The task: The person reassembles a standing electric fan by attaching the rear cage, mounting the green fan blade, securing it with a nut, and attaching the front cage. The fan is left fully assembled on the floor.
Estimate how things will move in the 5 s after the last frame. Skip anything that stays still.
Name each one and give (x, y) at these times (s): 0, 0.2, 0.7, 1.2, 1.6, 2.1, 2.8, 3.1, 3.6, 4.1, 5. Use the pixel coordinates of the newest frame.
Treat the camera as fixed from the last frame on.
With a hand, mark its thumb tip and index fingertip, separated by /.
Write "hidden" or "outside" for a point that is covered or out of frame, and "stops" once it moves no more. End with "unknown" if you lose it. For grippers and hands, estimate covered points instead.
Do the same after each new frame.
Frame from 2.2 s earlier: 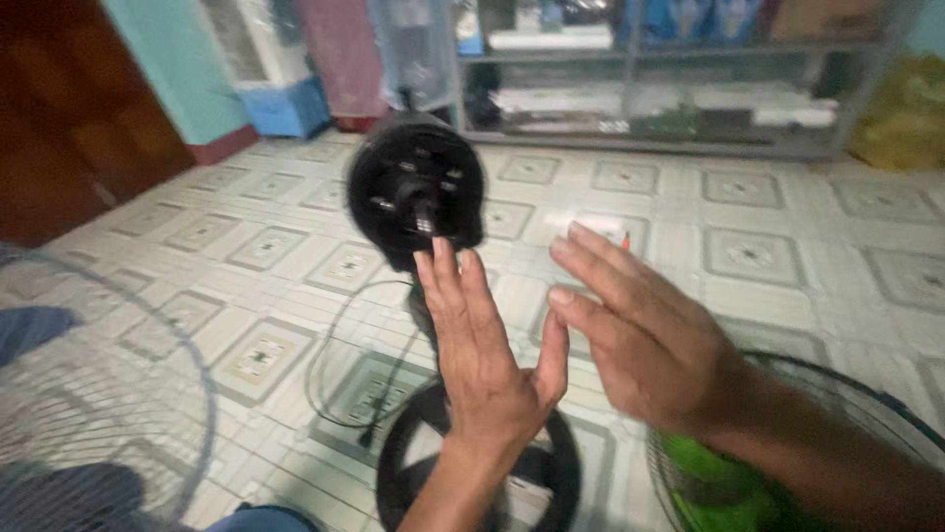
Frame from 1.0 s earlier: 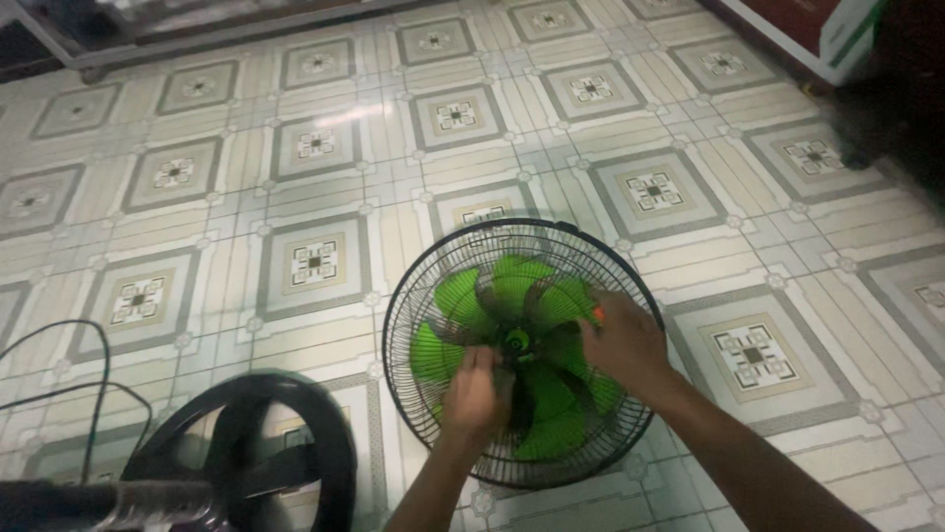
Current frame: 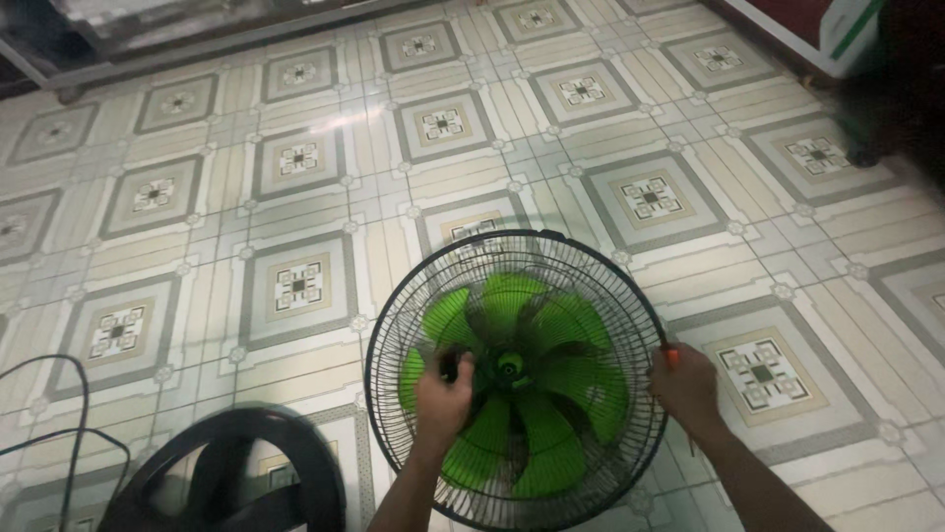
black rear fan cage with thick rim: (512, 372) (510, 355) (452, 329) (307, 348) (44, 459) hidden hidden hidden hidden hidden hidden
black plastic ring lock nut: (450, 364) (427, 350) (286, 315) (3, 435) outside hidden hidden hidden hidden hidden hidden
orange-handled screwdriver: (670, 356) (683, 341) (705, 278) (718, 198) hidden hidden hidden hidden hidden hidden hidden
left hand: (468, 356)/(460, 350) (443, 342)/(433, 335) (305, 315)/(251, 300) outside unknown
right hand: (655, 352)/(657, 359) (659, 335)/(661, 339) (666, 261)/(663, 257) (656, 173)/(648, 174) (614, 94)/(600, 94) outside unknown

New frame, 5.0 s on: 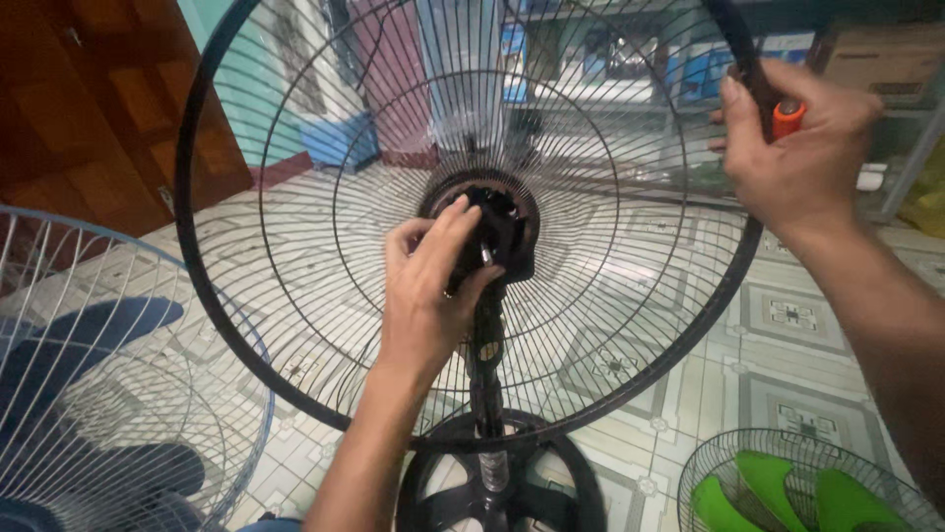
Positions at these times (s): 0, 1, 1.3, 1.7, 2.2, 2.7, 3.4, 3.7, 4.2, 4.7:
left hand: (495, 273)/(476, 208) (565, 328)/(552, 331) (524, 238)/(445, 203) (536, 263)/(448, 198) (533, 263)/(436, 225) (489, 277)/(475, 252) (515, 243)/(453, 192) (498, 273)/(470, 192) (482, 275)/(483, 203) (476, 268)/(500, 210)
right hand: (734, 84)/(727, 91) (726, 72)/(726, 73) (735, 73)/(729, 74) (729, 77)/(729, 75) (734, 77)/(730, 78) (727, 74)/(722, 72) (729, 84)/(720, 82) (727, 80)/(722, 77) (724, 85)/(722, 79) (716, 90)/(716, 88)

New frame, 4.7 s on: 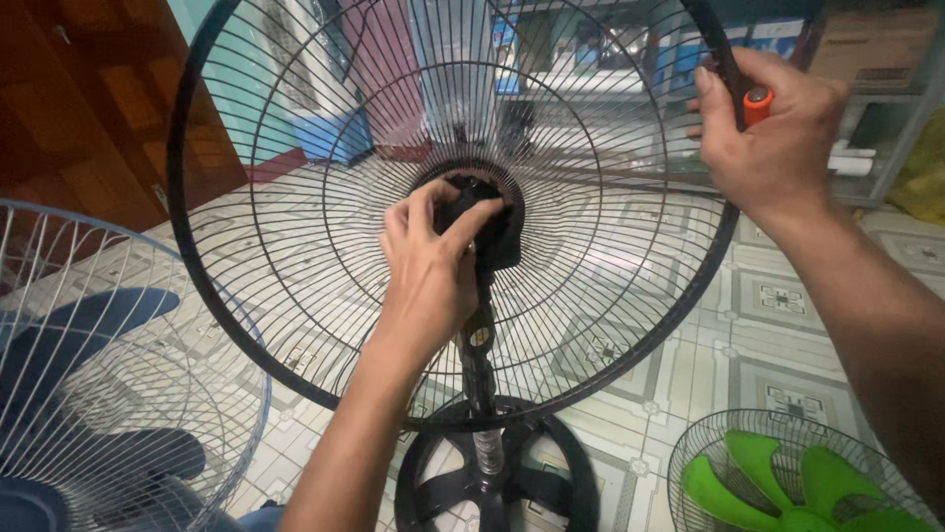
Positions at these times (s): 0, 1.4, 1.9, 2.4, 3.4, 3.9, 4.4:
black rear fan cage with thick rim: (467, 211) (467, 206) (456, 212) (484, 193) stops
green fan blade: (793, 505) (793, 505) (793, 505) (793, 505) (793, 505) (785, 518) (779, 526)
orange-handled screwdriver: (756, 103) (747, 107) (738, 124) (760, 259) outside outside (785, 531)
left hand: (466, 258)/(488, 199) (480, 249)/(478, 232) (467, 266)/(460, 251) (570, 326)/(633, 180) (757, 484)/(734, 442) outside/(733, 523) outside
right hand: (703, 74)/(704, 72) (708, 74)/(701, 88) (695, 94)/(704, 91) (727, 207)/(743, 140) outside/(925, 511) outside/(809, 496) outside/(788, 497)

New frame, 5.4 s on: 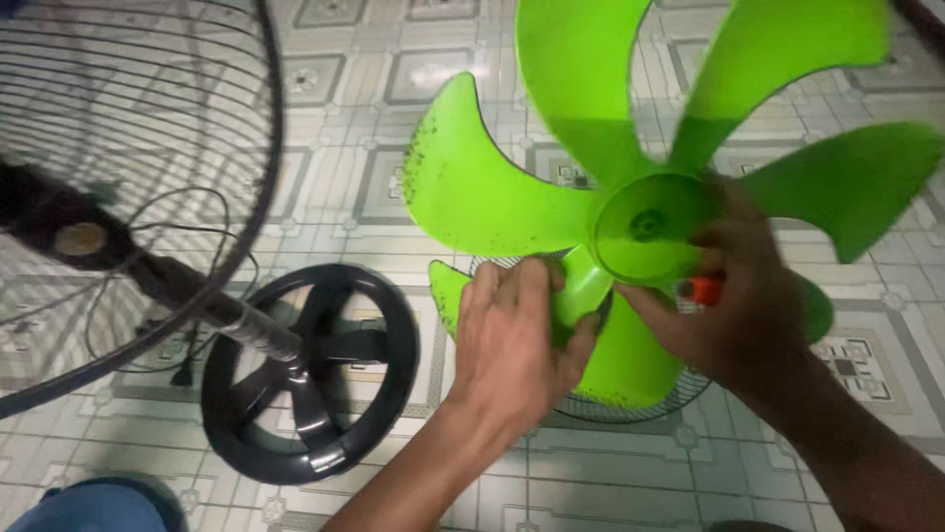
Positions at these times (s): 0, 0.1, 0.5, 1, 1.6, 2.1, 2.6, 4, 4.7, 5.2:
green fan blade: (650, 226) (645, 221) (444, 183) outside outside outside outside outside outside outside
orange-handled screwdriver: (703, 290) (713, 302) (585, 305) (127, 292) outside outside outside outside (65, 248) (397, 251)
left hand: (586, 321)/(554, 284) (570, 329)/(532, 291) (372, 345)/(289, 304) outside outside outside outside outside outside (335, 177)/(266, 89)
right hand: (624, 293)/(687, 204) (614, 289)/(694, 199) (468, 275)/(543, 252) (83, 288)/outside outside outside outside outside (16, 230)/outside (377, 239)/(342, 138)

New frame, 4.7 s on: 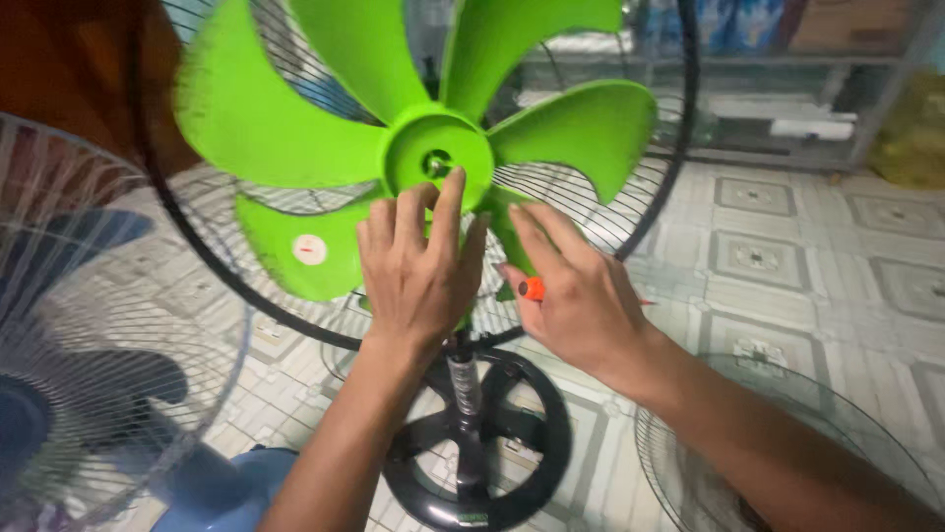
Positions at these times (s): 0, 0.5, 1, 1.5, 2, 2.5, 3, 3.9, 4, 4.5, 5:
green fan blade: (437, 163) (437, 163) (437, 163) (437, 163) (437, 163) (437, 163) (437, 163) (420, 147) (424, 149) (437, 145) (423, 141)
black round blade cap nut: hidden (767, 518) (767, 518) (767, 518) (761, 494) (783, 381) (689, 310) (413, 149) (419, 155) (432, 148) (422, 151)
orange-handled screwdriver: (532, 288) (676, 350) (836, 441) (795, 531) (774, 531) (829, 428) (778, 353) (516, 183) (517, 182) (533, 193) (512, 225)
left hand: (482, 217)/(458, 171) (653, 292)/(652, 238) (741, 400)/(742, 353) outside/(726, 505) (722, 523)/(716, 486) (739, 394)/(745, 375) (623, 310)/(689, 310) (443, 187)/(407, 124) (448, 195)/(413, 135) (461, 179)/(414, 141) (457, 165)/(400, 158)
right hand: (508, 273)/(513, 208) (656, 339)/(665, 271) (824, 438)/(827, 380) (781, 519)/(785, 500) (757, 526)/(764, 515) (785, 406)/(774, 378) (719, 332)/(714, 285) (498, 159)/(494, 97) (497, 159)/(495, 97) (520, 172)/(514, 127) (481, 219)/(476, 177)

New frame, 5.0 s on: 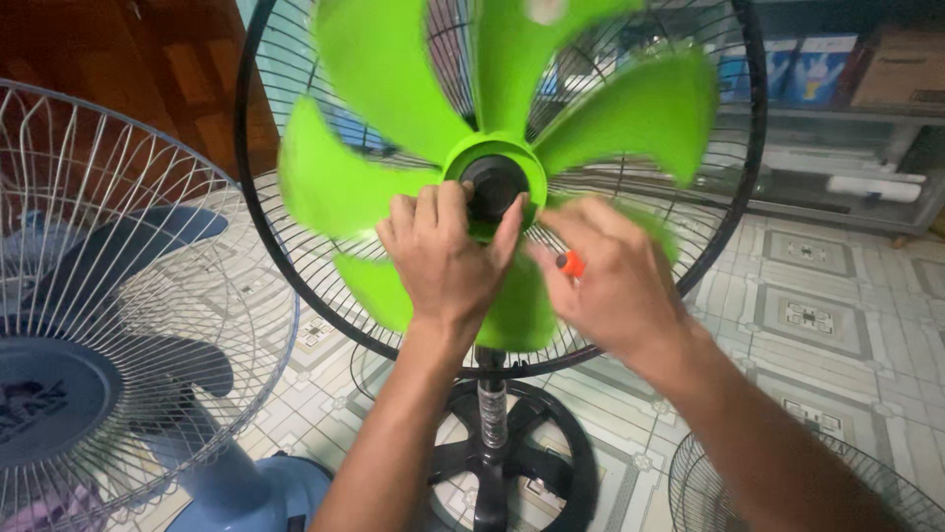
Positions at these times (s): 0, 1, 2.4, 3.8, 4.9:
green fan blade: (495, 179) (487, 177) (492, 189) (464, 189) (464, 189)
black round blade cap nut: (493, 188) (487, 186) (492, 196) (466, 190) hidden
thin wire front fan cage: (797, 505) (797, 505) (797, 505) (797, 505) outside
orange-handled screwdriver: (570, 263) (581, 308) (569, 209) (838, 426) outside
left hand: (521, 201)/(468, 191) (515, 198)/(472, 184) (524, 197)/(481, 213) (763, 379)/(730, 304) outside
right hand: (540, 254)/(540, 215) (540, 287)/(542, 273) (582, 212)/(568, 195) (817, 388)/(847, 327) outside

